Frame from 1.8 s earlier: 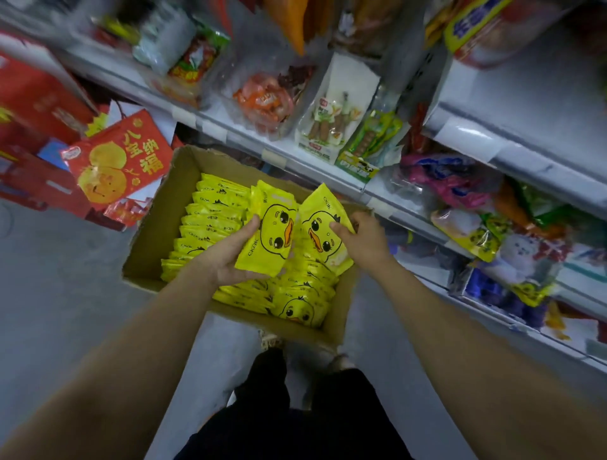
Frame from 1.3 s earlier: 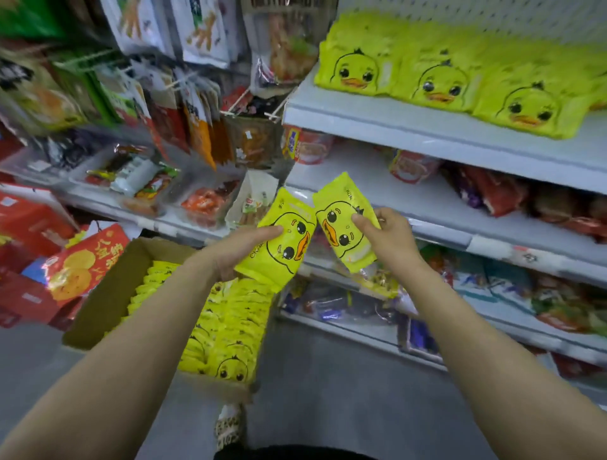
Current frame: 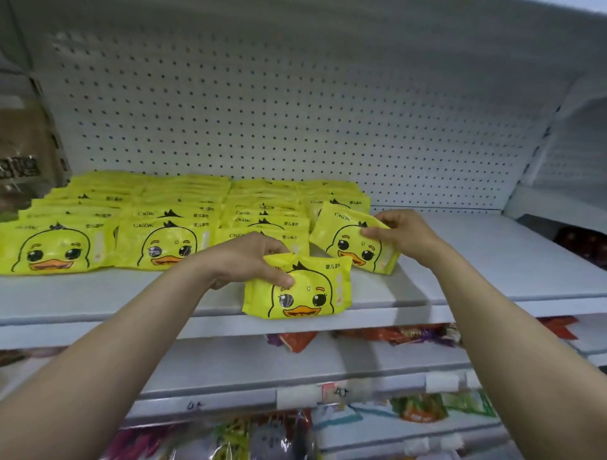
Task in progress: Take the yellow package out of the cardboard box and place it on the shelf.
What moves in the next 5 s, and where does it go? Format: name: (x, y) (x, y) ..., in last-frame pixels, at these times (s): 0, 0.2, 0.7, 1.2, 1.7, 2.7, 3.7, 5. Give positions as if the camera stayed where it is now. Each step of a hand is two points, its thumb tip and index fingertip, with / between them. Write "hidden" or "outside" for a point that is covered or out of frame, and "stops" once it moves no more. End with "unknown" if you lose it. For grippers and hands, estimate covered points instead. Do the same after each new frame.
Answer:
yellow duck-print package: (355, 239) (356, 233) (338, 217) hidden hidden hidden hidden hidden
yellow duck-print package: (298, 287) (310, 275) (332, 245) (355, 233) (369, 228) (349, 226) (350, 266) hidden
left hand: (296, 282)/(297, 261) (305, 273)/(301, 261) (321, 243)/(314, 236) (339, 222)/(334, 214) (328, 203)/(329, 203) (313, 237)/(301, 213) outside outside
right hand: (361, 232)/(366, 232) (357, 227)/(362, 226) (338, 212)/(345, 209) (344, 221)/(334, 211) (358, 220)/(357, 211) (337, 216)/(342, 205) outside/(14, 244) outside

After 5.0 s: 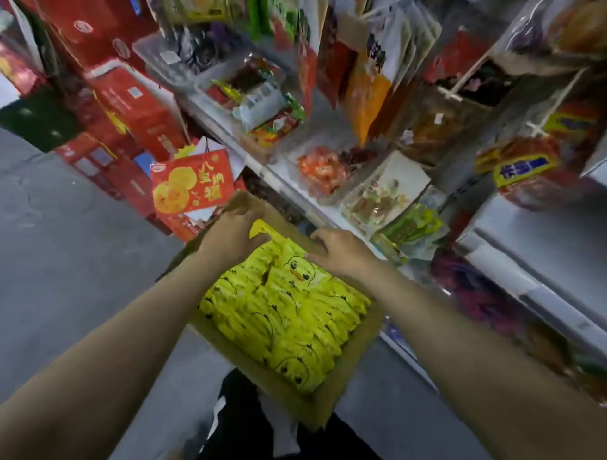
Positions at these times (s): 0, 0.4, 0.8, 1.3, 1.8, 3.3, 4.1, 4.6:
yellow duck-print package: (303, 269) (303, 269) (301, 271) (300, 276) (315, 288) outside outside hidden
yellow duck-print package: hidden hidden hidden (249, 333) (255, 316) outside outside hidden
left hand: (268, 240)/(260, 218) (245, 301)/(250, 287) unknown
right hand: (305, 255)/(313, 236) (291, 272)/(307, 256) (298, 274)/(307, 265) (292, 280)/(302, 265) (315, 272)/(322, 275) unknown

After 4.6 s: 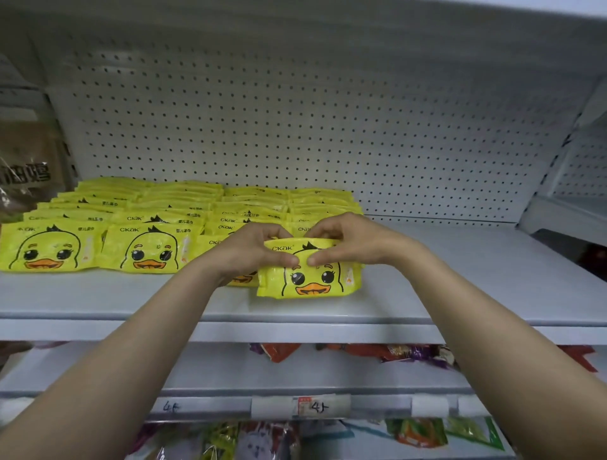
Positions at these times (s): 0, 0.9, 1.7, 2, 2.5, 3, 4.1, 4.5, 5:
yellow duck-print package: (309, 269) (331, 258) stops
left hand: (300, 262)/(296, 250) (292, 271)/(283, 234) (285, 263)/(274, 223) (235, 262)/(214, 223) outside unknown
right hand: (308, 263)/(307, 248) (328, 254)/(337, 232) (318, 248)/(323, 221) (280, 228)/(285, 199) (25, 332)/(37, 266) outside outside outside outside

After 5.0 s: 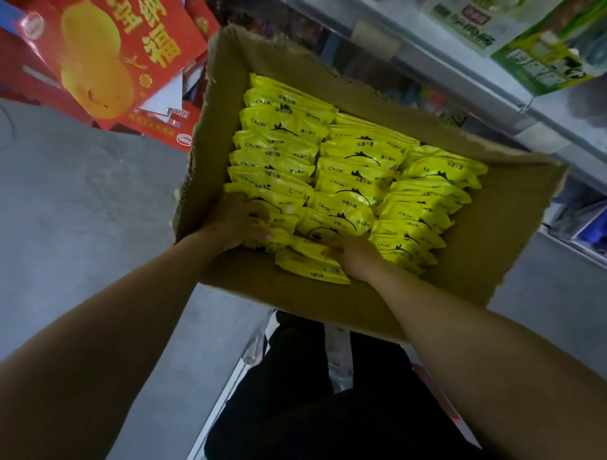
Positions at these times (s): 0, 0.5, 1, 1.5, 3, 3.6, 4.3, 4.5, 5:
yellow duck-print package: (315, 250) (313, 250) (338, 228) (364, 220) hidden hidden hidden hidden hidden
left hand: (270, 240)/(268, 222) (272, 243)/(270, 222) (266, 247)/(269, 223) (269, 227)/(263, 212) unknown
right hand: (324, 251)/(325, 248) (317, 266)/(322, 247) (349, 214)/(341, 214) (374, 205)/(376, 201) unknown

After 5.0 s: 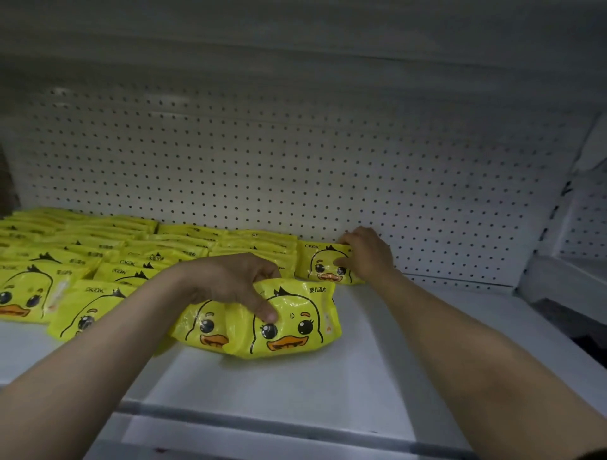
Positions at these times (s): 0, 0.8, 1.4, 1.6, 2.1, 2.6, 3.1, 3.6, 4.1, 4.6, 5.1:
yellow duck-print package: (330, 264) hidden hidden (321, 247) (321, 247) hidden hidden hidden hidden hidden hidden
yellow duck-print package: (284, 319) (325, 276) (339, 270) (341, 280) (334, 272) stops
left hand: (275, 322)/(280, 297) (314, 265)/(305, 247) (304, 266)/(297, 243) (299, 282)/(289, 254) (295, 283)/(288, 253) (295, 283)/(288, 253) (256, 263)/(242, 236) outside unknown
right hand: (336, 263)/(341, 244) (336, 257)/(330, 244) (339, 273)/(337, 253) (338, 281)/(337, 260) (328, 272)/(329, 254) (325, 267)/(329, 247) (295, 253)/(300, 231) outside unknown

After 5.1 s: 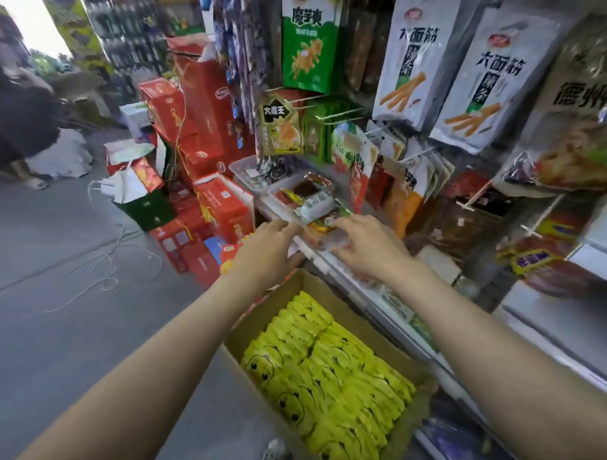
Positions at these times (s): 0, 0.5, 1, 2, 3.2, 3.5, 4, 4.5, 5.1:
yellow duck-print package: hidden (286, 373) (290, 386) (336, 365) hidden hidden hidden hidden hidden
yellow duck-print package: hidden (258, 341) (268, 358) (294, 343) hidden hidden hidden hidden hidden
left hand: (300, 253)/(300, 227) (281, 318)/(283, 304) (268, 364)/(273, 351) (303, 345)/(295, 341) unknown
right hand: (325, 246)/(330, 228) (308, 327)/(315, 317) (290, 393)/(301, 383) (351, 363)/(354, 366) unknown

